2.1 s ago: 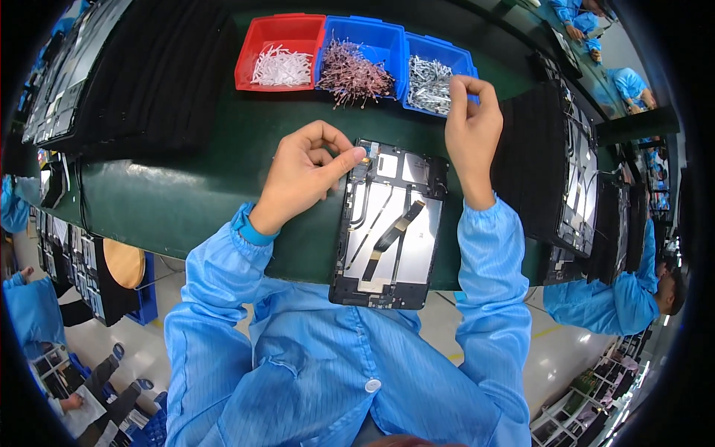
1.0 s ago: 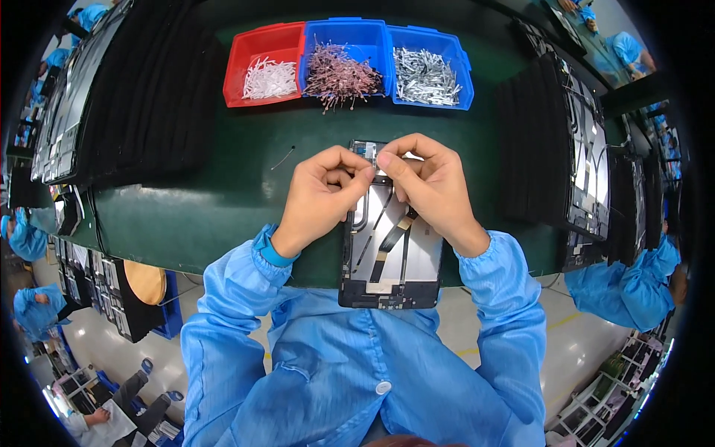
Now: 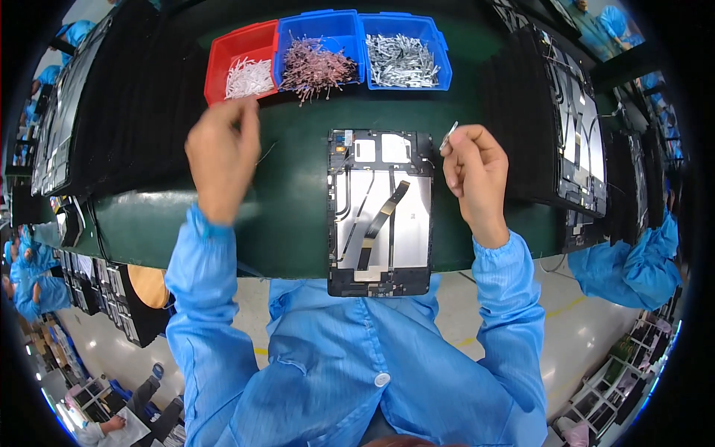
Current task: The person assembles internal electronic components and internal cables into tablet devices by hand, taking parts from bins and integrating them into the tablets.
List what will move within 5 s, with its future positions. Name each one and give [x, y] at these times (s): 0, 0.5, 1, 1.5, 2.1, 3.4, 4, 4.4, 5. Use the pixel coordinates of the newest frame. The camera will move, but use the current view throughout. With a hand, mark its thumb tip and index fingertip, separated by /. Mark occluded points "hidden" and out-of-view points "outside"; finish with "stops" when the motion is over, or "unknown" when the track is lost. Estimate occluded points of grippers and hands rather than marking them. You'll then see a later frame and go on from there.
open tablet chassis: [380, 212] [381, 227] [367, 126] [347, 135] [350, 136] [336, 135] [586, 120] stops
silver adhesive strip: [449, 135] [418, 193] [425, 197] [374, 218] [377, 228] [339, 192] hidden hidden hidden
left hand: [254, 110]/[248, 105] [373, 222]/[375, 214] [356, 196]/[341, 146] [349, 194]/[342, 174] [350, 196]/[337, 166] [340, 195]/[332, 157] [392, 201]/[390, 159] [331, 179]/[330, 157] [250, 154]/[247, 144]
right hand: [455, 133]/[448, 142] [423, 193]/[423, 192] [434, 194]/[442, 192] [378, 220]/[386, 213] [383, 230]/[391, 226] [447, 239]/[461, 167] [625, 173]/[619, 144] [616, 150]/[610, 135] outside/[486, 13]

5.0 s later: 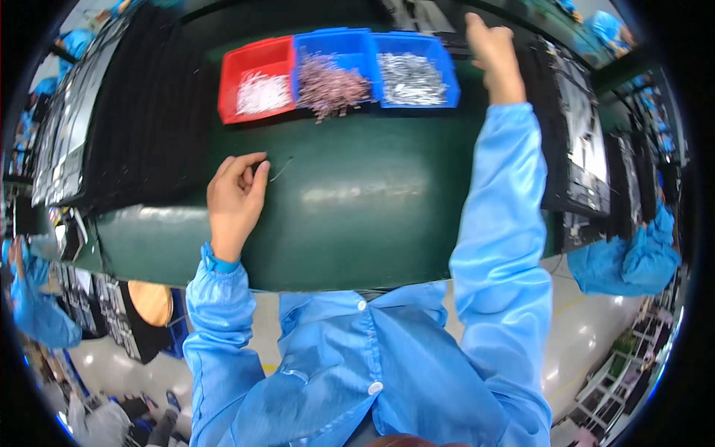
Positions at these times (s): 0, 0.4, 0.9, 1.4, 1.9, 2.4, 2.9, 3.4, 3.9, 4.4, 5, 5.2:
open tablet chassis: [420, 16] [398, 7] outside [377, 122] [392, 221] [394, 226] stops
thin wire with small component: [281, 169] [281, 169] hidden hidden hidden hidden hidden [350, 183] [354, 198] [351, 197] [344, 197] [344, 198]
left hand: [262, 171]/[259, 160] [274, 173]/[269, 165] [285, 164]/[284, 158] [233, 165]/[236, 157] [322, 187]/[322, 182] [350, 161]/[346, 156] [347, 171]/[353, 156] [351, 188]/[356, 180] [346, 199]/[345, 191] [338, 208]/[331, 191] [338, 199]/[333, 199] [338, 200]/[333, 199]
right hand: [455, 13]/[481, 31] [428, 21]/[432, 31] outside/[431, 6] [496, 164]/[472, 148] [448, 293]/[465, 247] [425, 306]/[450, 245] [427, 191]/[437, 168] [362, 214]/[358, 179] [367, 207]/[369, 197] [367, 205]/[368, 200] [360, 202]/[359, 195] [357, 202]/[360, 197]

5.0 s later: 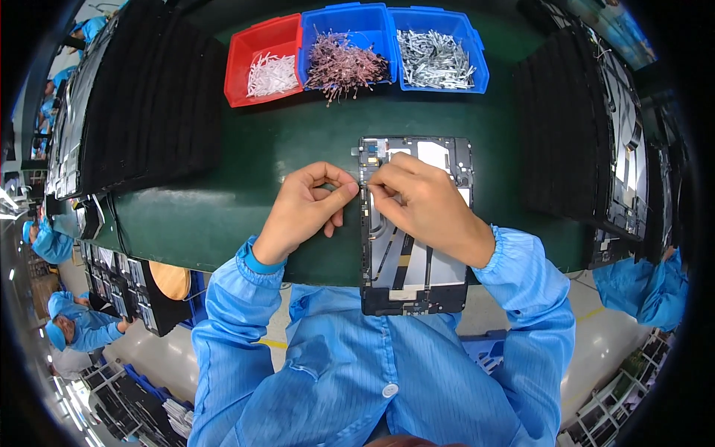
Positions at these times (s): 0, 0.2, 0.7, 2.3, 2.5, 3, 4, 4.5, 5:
open tablet chassis: [416, 227] [416, 227] [416, 227] [416, 227] [416, 227] [416, 227] [416, 227] [419, 228] [402, 221]
silver adhesive strip: hidden hidden hidden hidden hidden [391, 149] [449, 123] [458, 209] [471, 193]
left hand: [356, 188]/[351, 187] [356, 189]/[351, 187] [356, 190]/[348, 190] [373, 182]/[364, 177] [374, 175]/[365, 173] [374, 157]/[378, 162] [275, 76]/[280, 83] [376, 242]/[364, 199] [383, 220]/[388, 206]
right hand: [379, 193]/[378, 185] [375, 193]/[378, 187] [378, 194]/[377, 187] [428, 64]/[428, 58] [427, 62]/[426, 57] [402, 131]/[399, 130] [447, 138]/[447, 132] [460, 211]/[464, 212] [481, 192]/[479, 195]

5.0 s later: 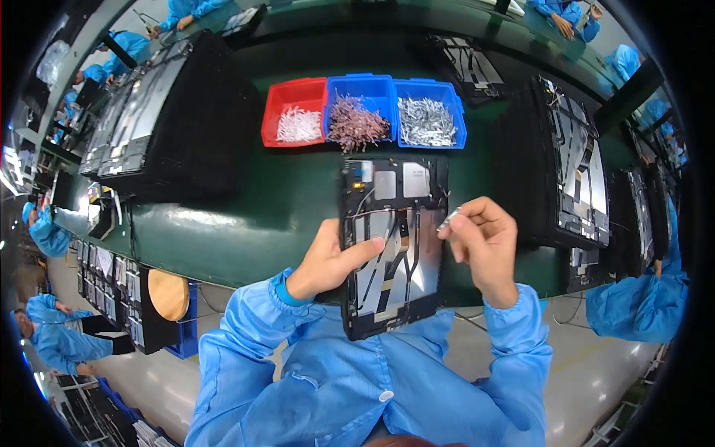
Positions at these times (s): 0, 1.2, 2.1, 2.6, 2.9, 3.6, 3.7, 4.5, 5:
open tablet chassis: [395, 244] [364, 191] [372, 196] [385, 202] [338, 197] [591, 161] [592, 163] [584, 156] [584, 156]
open tablet chassis: [470, 65] [470, 65] [470, 65] [470, 65] [470, 65] [470, 65] [470, 65] [470, 65] [330, 52]
silver adhesive strip: [448, 220] [382, 249] [393, 251] [402, 255] hidden hidden hidden hidden hidden
left hand: [382, 242]/[386, 234] [367, 238]/[348, 200] [373, 239]/[350, 200] [370, 245]/[359, 207] [338, 249]/[329, 215] [406, 213]/[400, 200] [403, 213]/[398, 200] [384, 214]/[384, 208] [388, 217]/[387, 213]
right hand: [455, 219]/[454, 222] [382, 248]/[391, 248] [399, 236]/[400, 233] [400, 286]/[417, 234] [473, 248]/[489, 193] [626, 193]/[614, 182] [626, 192]/[613, 183] [400, 47]/[426, 48] [390, 61]/[395, 65]

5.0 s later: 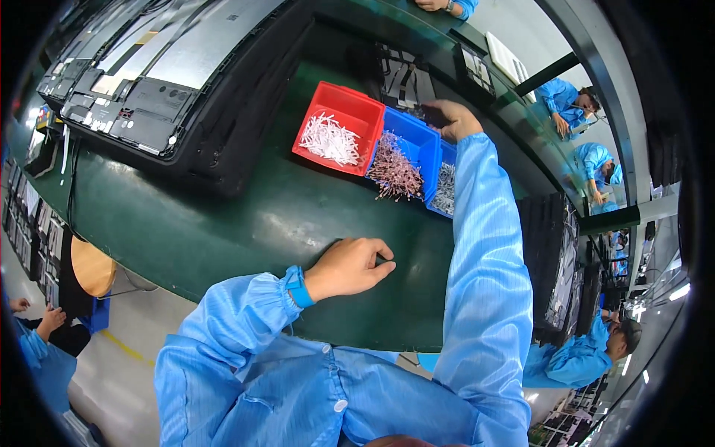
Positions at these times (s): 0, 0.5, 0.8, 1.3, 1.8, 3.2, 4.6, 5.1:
open tablet chassis: [404, 80] [506, 120] [413, 287] [407, 298] [400, 294] [383, 303] stops
black foam pad: hidden hidden [338, 289] [350, 301] [353, 290] hidden hidden hidden
thin wire with small component: hidden hidden hidden hidden hidden [373, 189] [394, 272] [390, 273]
left hand: [391, 267]/[385, 259] [357, 224]/[352, 205] [305, 306]/[309, 219] [318, 304]/[359, 241] [321, 286]/[330, 259] [364, 195]/[363, 185] [385, 273]/[392, 265] [372, 273]/[389, 266]
right hand: [422, 101]/[423, 107] [478, 100]/[465, 97] [464, 310]/[447, 299] [432, 312]/[443, 287] [424, 350]/[445, 288] [426, 305]/[429, 302] [400, 288]/[402, 274] [400, 283]/[405, 278]

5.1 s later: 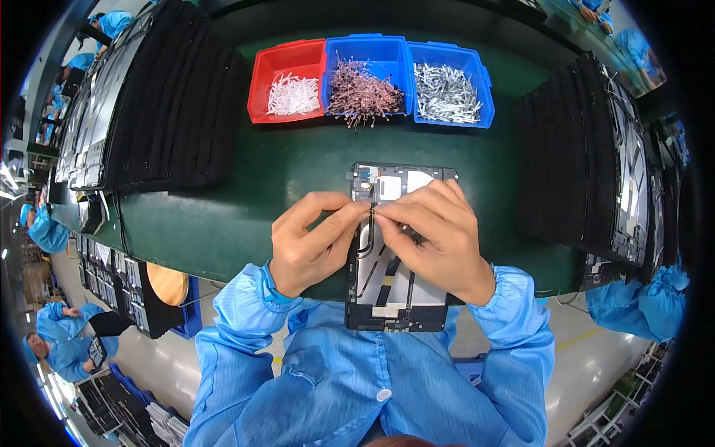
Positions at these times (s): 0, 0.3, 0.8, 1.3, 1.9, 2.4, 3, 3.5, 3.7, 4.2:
thin wire with small component: [372, 209] [366, 206] [357, 210] [357, 210] [356, 211] [357, 211] [361, 208] hidden hidden hidden
left hand: [358, 214]/[365, 201] [346, 216]/[357, 196] [346, 209]/[344, 207] [349, 213]/[343, 212] [344, 213]/[341, 211] [345, 214]/[344, 211] [354, 209]/[345, 208] [356, 208]/[346, 206] [354, 203]/[345, 206] [351, 197]/[343, 201]
right hand: [390, 219]/[389, 212] [381, 214]/[385, 211] [373, 216]/[376, 213] [373, 221]/[376, 213] [375, 222]/[375, 217] [375, 223]/[375, 218] [385, 213]/[390, 212] [430, 120]/[433, 118] [433, 106]/[440, 108] [448, 99]/[454, 100]

